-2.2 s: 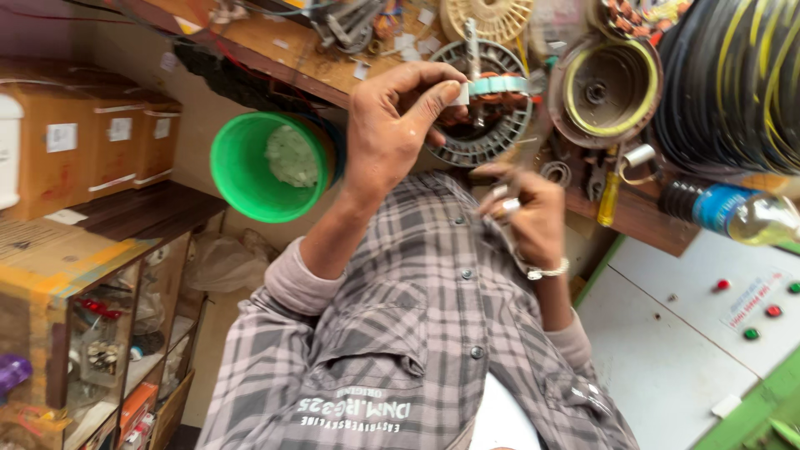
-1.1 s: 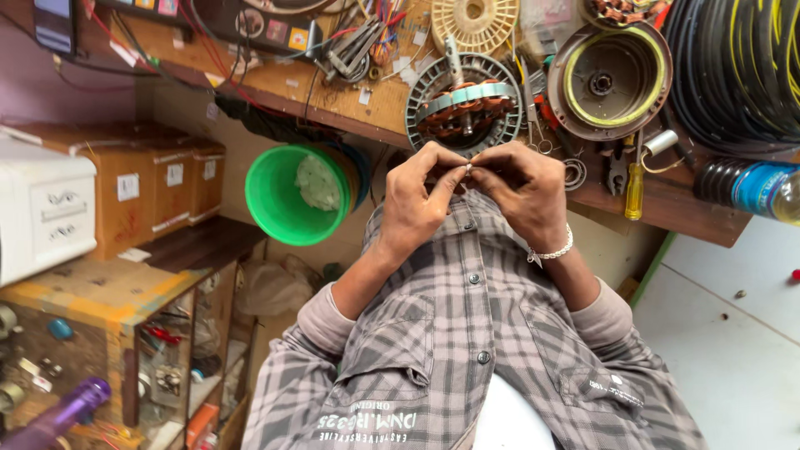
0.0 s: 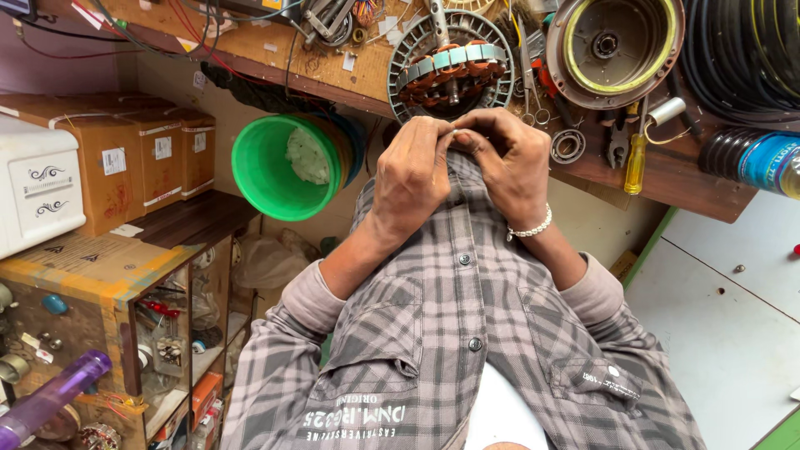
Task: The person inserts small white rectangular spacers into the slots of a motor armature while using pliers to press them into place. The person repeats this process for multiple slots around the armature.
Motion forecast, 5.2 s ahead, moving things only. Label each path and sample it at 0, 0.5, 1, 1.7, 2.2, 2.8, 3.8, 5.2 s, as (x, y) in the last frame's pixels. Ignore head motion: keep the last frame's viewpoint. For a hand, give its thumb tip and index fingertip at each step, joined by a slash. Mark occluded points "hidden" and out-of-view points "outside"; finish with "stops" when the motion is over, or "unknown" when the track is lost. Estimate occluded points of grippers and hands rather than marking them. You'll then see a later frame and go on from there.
small white rectangular spacer: (452, 130) (470, 131) (457, 132) (460, 160) (460, 155) (467, 145) (508, 102) (463, 75)
left hand: (451, 135)/(448, 129) (469, 136)/(466, 124) (448, 140)/(446, 131) (454, 161)/(451, 162) (456, 160)/(454, 156) (459, 151)/(458, 144) (476, 179)/(478, 118) (452, 78)/(460, 49)
right hand: (461, 129)/(461, 121) (477, 133)/(480, 126) (458, 138)/(467, 127) (463, 164)/(471, 158) (461, 159)/(471, 150) (464, 145)/(475, 137) (514, 99)/(521, 97) (470, 74)/(477, 68)

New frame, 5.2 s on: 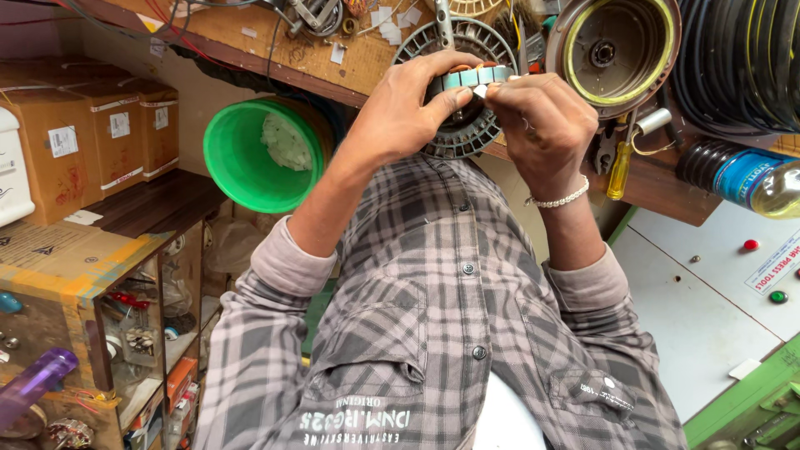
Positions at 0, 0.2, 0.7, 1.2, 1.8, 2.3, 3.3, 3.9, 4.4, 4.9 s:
motor armature with copper windings: (468, 80) (467, 77) (462, 76) (462, 77) (448, 76) (448, 83) (460, 84) (477, 63) stops
small white rectangular spacer: (481, 91) (475, 87) (466, 86) (473, 90) (462, 84) hidden hidden hidden hidden hidden
left hand: (468, 92)/(478, 60) (465, 92)/(474, 61) (462, 92)/(469, 53) (472, 93)/(451, 42) (462, 83)/(444, 50) (472, 113)/(453, 78) (470, 119)/(467, 85) (394, 68)/(374, 14) (406, 48)/(388, 1) (395, 101)/(377, 31)
right hand: (488, 90)/(498, 86) (482, 93)/(486, 89) (475, 92)/(470, 82) (474, 96)/(490, 51) (459, 84)/(476, 52) (466, 117)/(485, 81) (482, 115)/(493, 87) (514, 109)/(530, 90) (510, 118)/(543, 102) (524, 148)/(534, 130)

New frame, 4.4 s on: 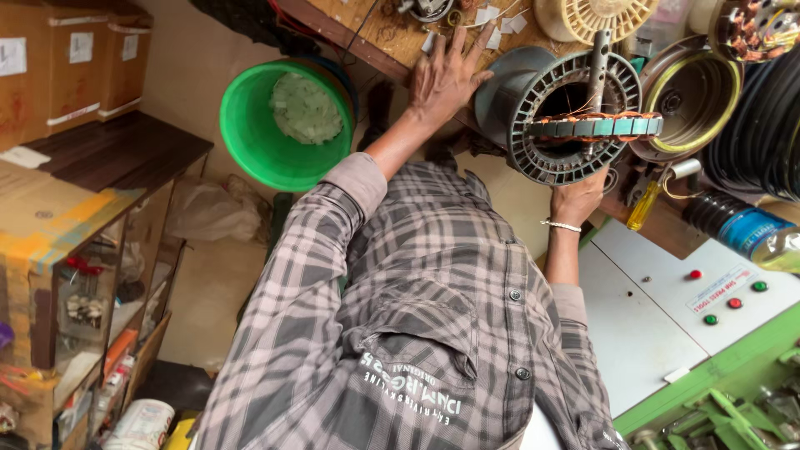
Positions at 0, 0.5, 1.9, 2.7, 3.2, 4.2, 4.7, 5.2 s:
metal scissors: hidden hidden (618, 191) (611, 212) (623, 207) (583, 192) (595, 159) (584, 154)
small white rectangular spacer: hidden hidden (599, 166) (636, 179) (634, 153) (608, 167) (550, 138) (545, 195)
left hand: (493, 72)/(490, 22) (465, 120)/(473, 50) (588, 156)/(602, 154) (636, 171)/(634, 171) (626, 156)/(626, 144) (604, 160)/(605, 154) (540, 141)/(549, 118) (540, 190)/(542, 184)
right hand: (566, 157)/(600, 150) (569, 186)/(582, 172) (577, 227)/(578, 203) (573, 289)/(559, 231) (569, 275)/(565, 234) (548, 279)/(537, 229) (563, 188)/(581, 179) (584, 153)/(584, 145)

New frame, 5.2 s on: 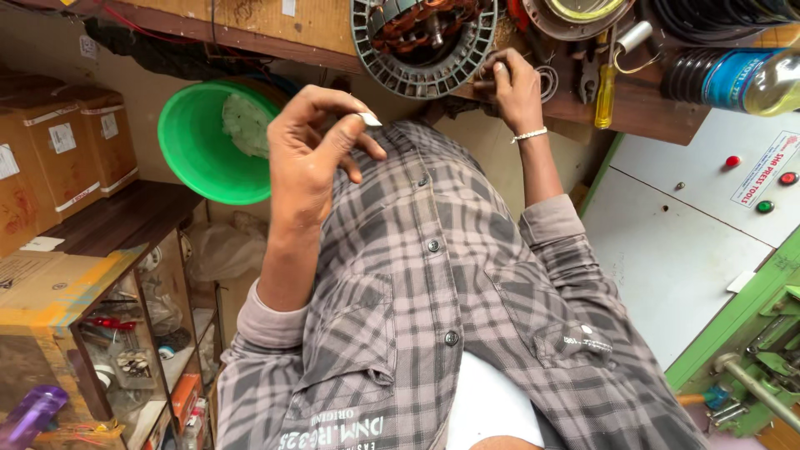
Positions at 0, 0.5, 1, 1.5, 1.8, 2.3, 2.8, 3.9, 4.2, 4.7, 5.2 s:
metal scissors: (498, 60) hidden hidden hidden hidden (508, 0) (508, 0) (508, 0) (508, 0) hidden hidden
small white rectangular spacer: (370, 119) (426, 111) (449, 135) (456, 116) (457, 100) (483, 107) (464, 134) (450, 138) (453, 139) (450, 127) (461, 17)
left hand: (361, 115)/(360, 107) (415, 112)/(416, 110) (441, 134)/(445, 129) (445, 120)/(442, 117) (449, 120)/(443, 106) (474, 114)/(482, 97) (455, 142)/(456, 137) (453, 162)/(459, 123) (441, 148)/(450, 133) (455, 137)/(454, 118) (434, 69)/outside
right hand: (496, 59)/(493, 50) (485, 112)/(480, 93) (448, 140)/(459, 128) (455, 115)/(465, 104) (457, 94)/(459, 90) (482, 96)/(496, 82) (458, 136)/(480, 139) (461, 129)/(467, 119) (456, 134)/(463, 126) (454, 123)/(458, 118) (460, 16)/(471, 18)

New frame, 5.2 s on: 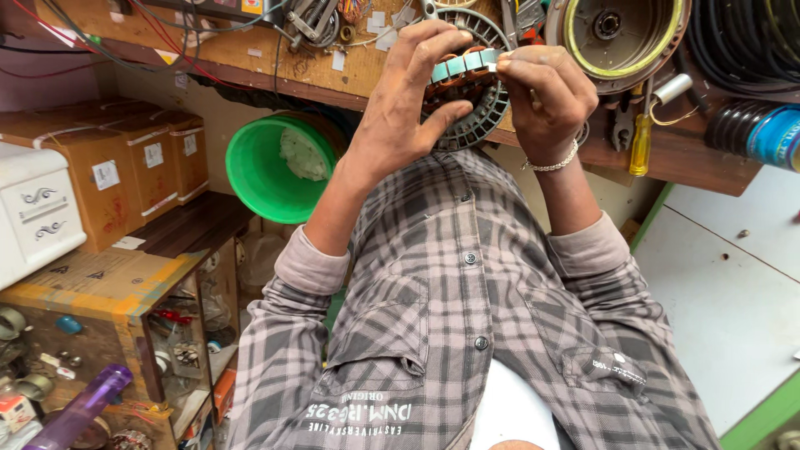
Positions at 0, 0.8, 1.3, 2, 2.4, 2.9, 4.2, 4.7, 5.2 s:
motor armature with copper windings: (460, 69) (450, 72) (446, 75) (449, 71) (454, 67) (457, 77) (448, 86) (476, 79) (467, 64)
small white rectangular spacer: (499, 63) (469, 84) (466, 81) (450, 77) (446, 78) (452, 88) hidden hidden hidden
left hand: (471, 105)/(461, 39) (462, 89)/(462, 48) (446, 91)/(455, 40) (451, 86)/(451, 49) (448, 81)/(445, 48) (451, 112)/(432, 47) (444, 89)/(419, 68) (464, 98)/(445, 50) (372, 80)/(358, 36)
right hand: (498, 62)/(507, 64) (473, 77)/(478, 79) (467, 80)/(479, 73) (459, 86)/(452, 77) (458, 79)/(450, 77) (442, 92)/(458, 41) (475, 95)/(490, 65) (532, 96)/(537, 67) (512, 81)/(527, 72)

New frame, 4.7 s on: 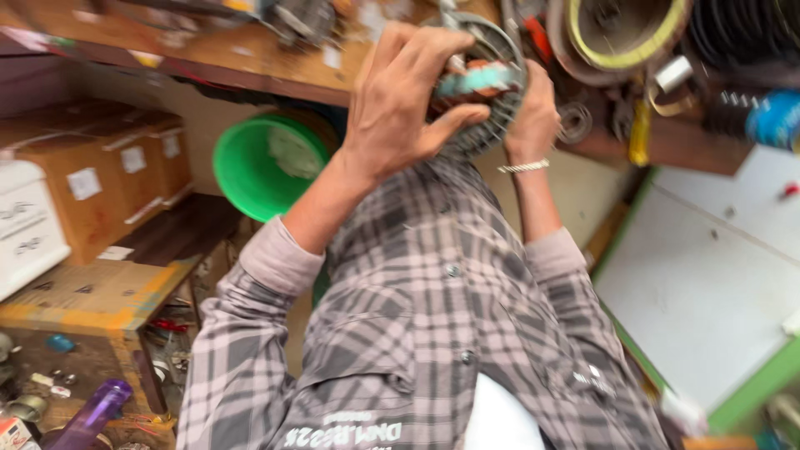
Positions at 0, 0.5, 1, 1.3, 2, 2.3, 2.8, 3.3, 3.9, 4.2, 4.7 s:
motor armature with copper windings: (472, 82) (461, 66) stops
metal scissors: hidden hidden (536, 106) (555, 157) (428, 131) (428, 130) (442, 114) (441, 109) (424, 136) (428, 136) (532, 98)
small white rectangular spacer: hidden hidden hidden (319, 44) (401, 86) (403, 90) (375, 67) (411, 140) (393, 107) (394, 106) (304, 84)
left hand: (465, 111)/(445, 61) (360, 80)/(344, 35) (343, 102)/(348, 87) (315, 50)/(316, 37) (391, 79)/(397, 74) (393, 81)/(399, 78) (365, 67)/(370, 62) (394, 134)/(407, 119) (383, 98)/(388, 92) (388, 92)/(393, 88) (306, 91)/(291, 52)
right hand: (526, 93)/(531, 64) (504, 76)/(519, 67) (506, 161)/(515, 124) (497, 216)/(506, 186) (429, 214)/(411, 167) (430, 217)/(411, 169) (432, 206)/(426, 167) (432, 213)/(417, 161) (425, 234)/(406, 182) (425, 226)/(410, 181) (504, 159)/(532, 142)

